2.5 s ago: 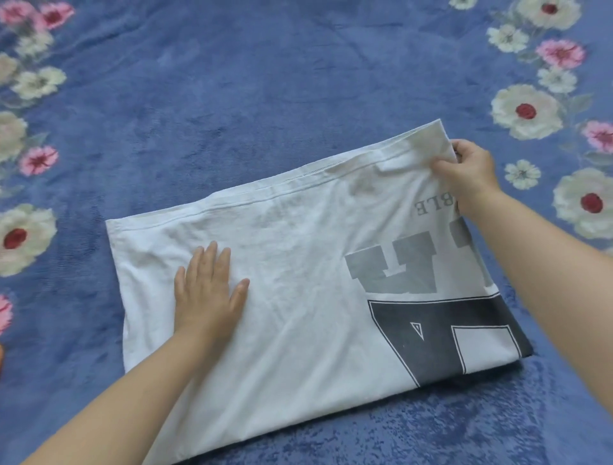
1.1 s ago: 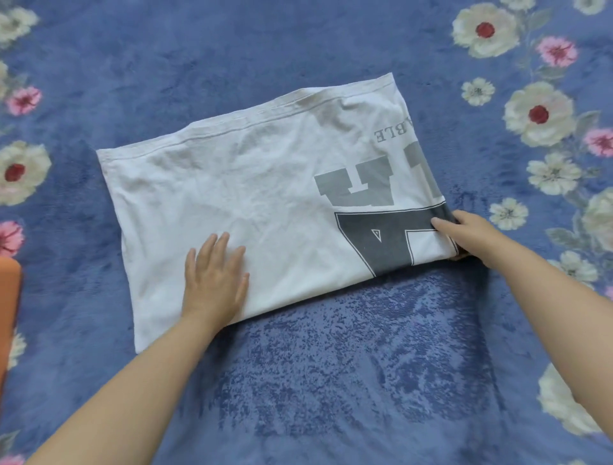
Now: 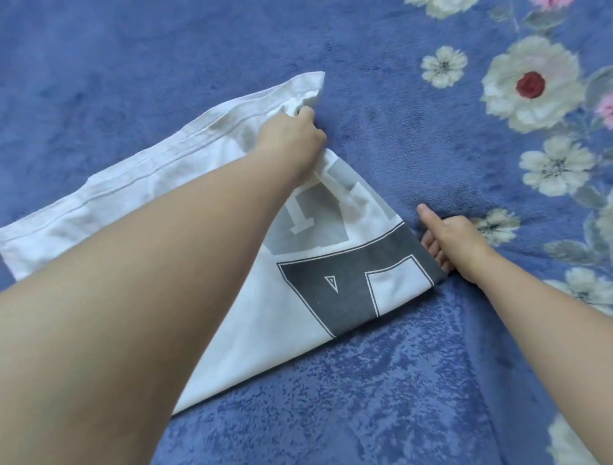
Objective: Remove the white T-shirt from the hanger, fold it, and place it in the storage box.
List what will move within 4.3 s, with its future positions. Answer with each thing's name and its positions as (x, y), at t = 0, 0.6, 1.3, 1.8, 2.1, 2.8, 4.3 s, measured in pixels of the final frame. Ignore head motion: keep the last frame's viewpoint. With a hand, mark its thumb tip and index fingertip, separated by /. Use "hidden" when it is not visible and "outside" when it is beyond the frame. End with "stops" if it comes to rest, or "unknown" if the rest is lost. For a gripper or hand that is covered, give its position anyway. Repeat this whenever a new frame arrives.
white printed T-shirt: (273, 273) (175, 311) (133, 297) (120, 302) (120, 302) (125, 299) (113, 275)
left hand: (302, 142)/(308, 133) (123, 215)/(134, 204) (15, 278)/(39, 247) (10, 358)/(39, 318) (65, 372)/(93, 346) (82, 365)/(108, 346) (13, 288)/outside
right hand: (414, 204)/(421, 247) (280, 382)/(274, 340) (56, 445)/(66, 419) (115, 438)/(125, 426) (236, 324)/(208, 289) (216, 305)/(153, 310) (173, 216)/(194, 184)

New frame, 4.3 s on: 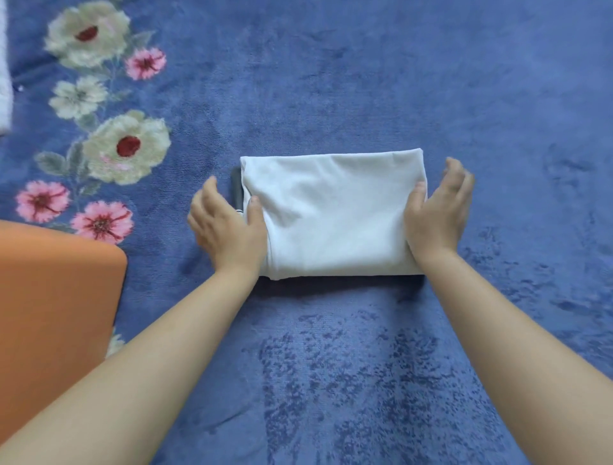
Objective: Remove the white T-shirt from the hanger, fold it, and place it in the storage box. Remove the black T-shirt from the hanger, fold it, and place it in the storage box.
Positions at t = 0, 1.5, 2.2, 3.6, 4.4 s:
white printed T-shirt: (333, 215) (335, 217) (278, 316) (1, 310) (43, 289)
left hand: (250, 194)/(214, 177) (291, 231)/(286, 219) (133, 381)/(176, 319) outside outside/(10, 225)
right hand: (425, 180)/(445, 159) (419, 240)/(390, 221) (418, 327)/(364, 277) (6, 320)/(54, 309) (88, 283)/(124, 256)

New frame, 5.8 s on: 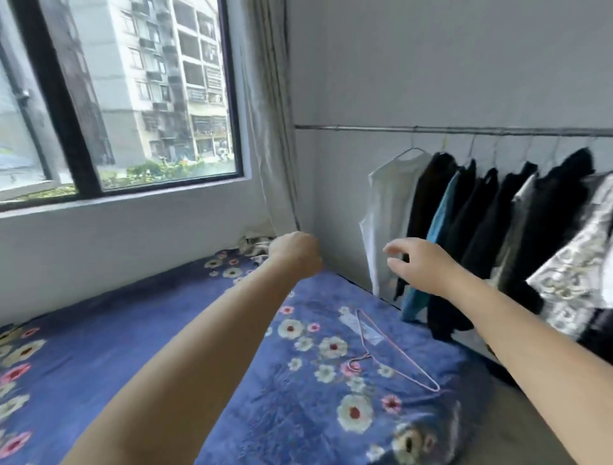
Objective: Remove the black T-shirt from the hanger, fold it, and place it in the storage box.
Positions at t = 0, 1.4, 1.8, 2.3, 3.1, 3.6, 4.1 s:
black T-shirt: hidden outside outside outside outside (550, 284) (448, 261)
blue plastic hanger: hidden outside outside outside outside (547, 204) (445, 185)
left hand: (314, 254)/(311, 249) outside outside outside outside (501, 224)/(502, 237) (414, 205)/(404, 218)
right hand: (389, 254)/(380, 246) outside outside outside outside (553, 202)/(538, 214) (431, 188)/(447, 189)

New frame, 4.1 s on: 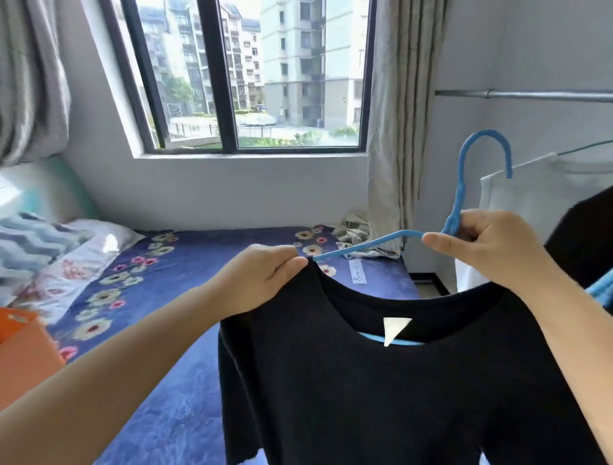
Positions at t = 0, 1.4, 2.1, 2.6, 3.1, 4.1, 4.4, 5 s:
black T-shirt: (383, 398) (296, 263) (285, 303) (295, 345) (283, 351) (207, 331) (165, 327) (123, 286)
blue plastic hanger: (436, 238) (369, 179) (381, 230) (386, 371) (372, 426) (349, 425) stops
left hand: (312, 258)/(280, 273) (273, 144)/(276, 154) (285, 211)/(289, 218) (295, 290)/(303, 297) (277, 294)/(283, 301) (152, 258)/(156, 262) (95, 275)/(98, 271) (28, 180)/(42, 169)
right hand: (416, 233)/(449, 249) (390, 160)/(382, 169) (397, 221)/(397, 227) (396, 385)/(398, 386) (367, 386)/(375, 391) (255, 307)/(264, 303) (216, 263)/(230, 274) (191, 183)/(185, 181)

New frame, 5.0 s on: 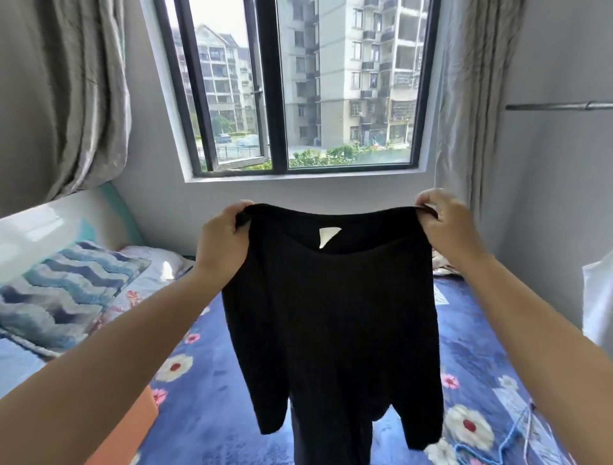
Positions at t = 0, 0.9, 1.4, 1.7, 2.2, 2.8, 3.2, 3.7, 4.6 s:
black T-shirt: (335, 331) (306, 442) (319, 406) (318, 426) outside outside (301, 435) (303, 433) (302, 420)
left hand: (246, 212)/(254, 199) (193, 359)/(207, 351) (254, 327)/(263, 318) (253, 385)/(247, 372) (243, 461)/(236, 457) (233, 358)/(229, 361) (250, 360)/(245, 357) (243, 355)/(243, 354) (248, 359)/(246, 358)
right hand: (421, 209)/(411, 208) (407, 352)/(400, 352) (370, 325)/(370, 331) (379, 390)/(375, 373) (385, 441)/(375, 433) (365, 363)/(370, 360) (370, 352)/(374, 351) (364, 365)/(365, 366) (352, 358)/(357, 348)

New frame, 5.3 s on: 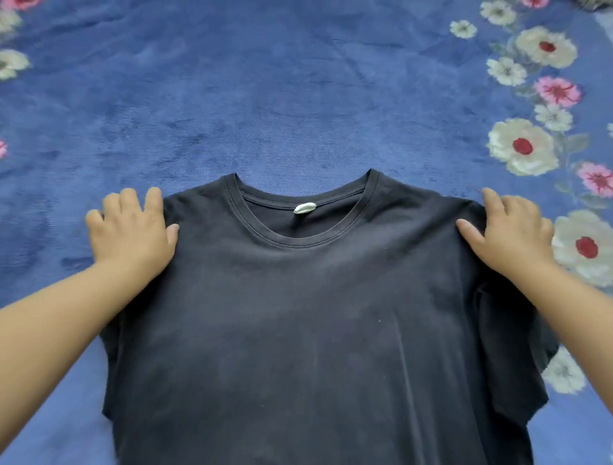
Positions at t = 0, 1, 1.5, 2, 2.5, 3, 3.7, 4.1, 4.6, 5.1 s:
black T-shirt: (306, 345) (316, 353) (315, 334) (305, 328) (293, 311) (290, 308) (311, 319) (277, 337) (307, 320) (288, 363)
left hand: (172, 226)/(146, 199) (289, 270)/(272, 247) (218, 208)/(201, 182) (198, 219)/(192, 224) (163, 129)/(139, 137) (211, 206)/(192, 179) (107, 277)/(120, 279) outside (80, 302)/(79, 309) (24, 352)/outside
right hand: (460, 221)/(490, 194) (559, 247)/(552, 242) (408, 191)/(417, 180) (402, 170)/(401, 177) (442, 133)/(438, 132) (364, 196)/(379, 169) (216, 266)/(230, 227) (212, 276)/(230, 229) (218, 272)/(237, 234) (234, 274)/(235, 239)

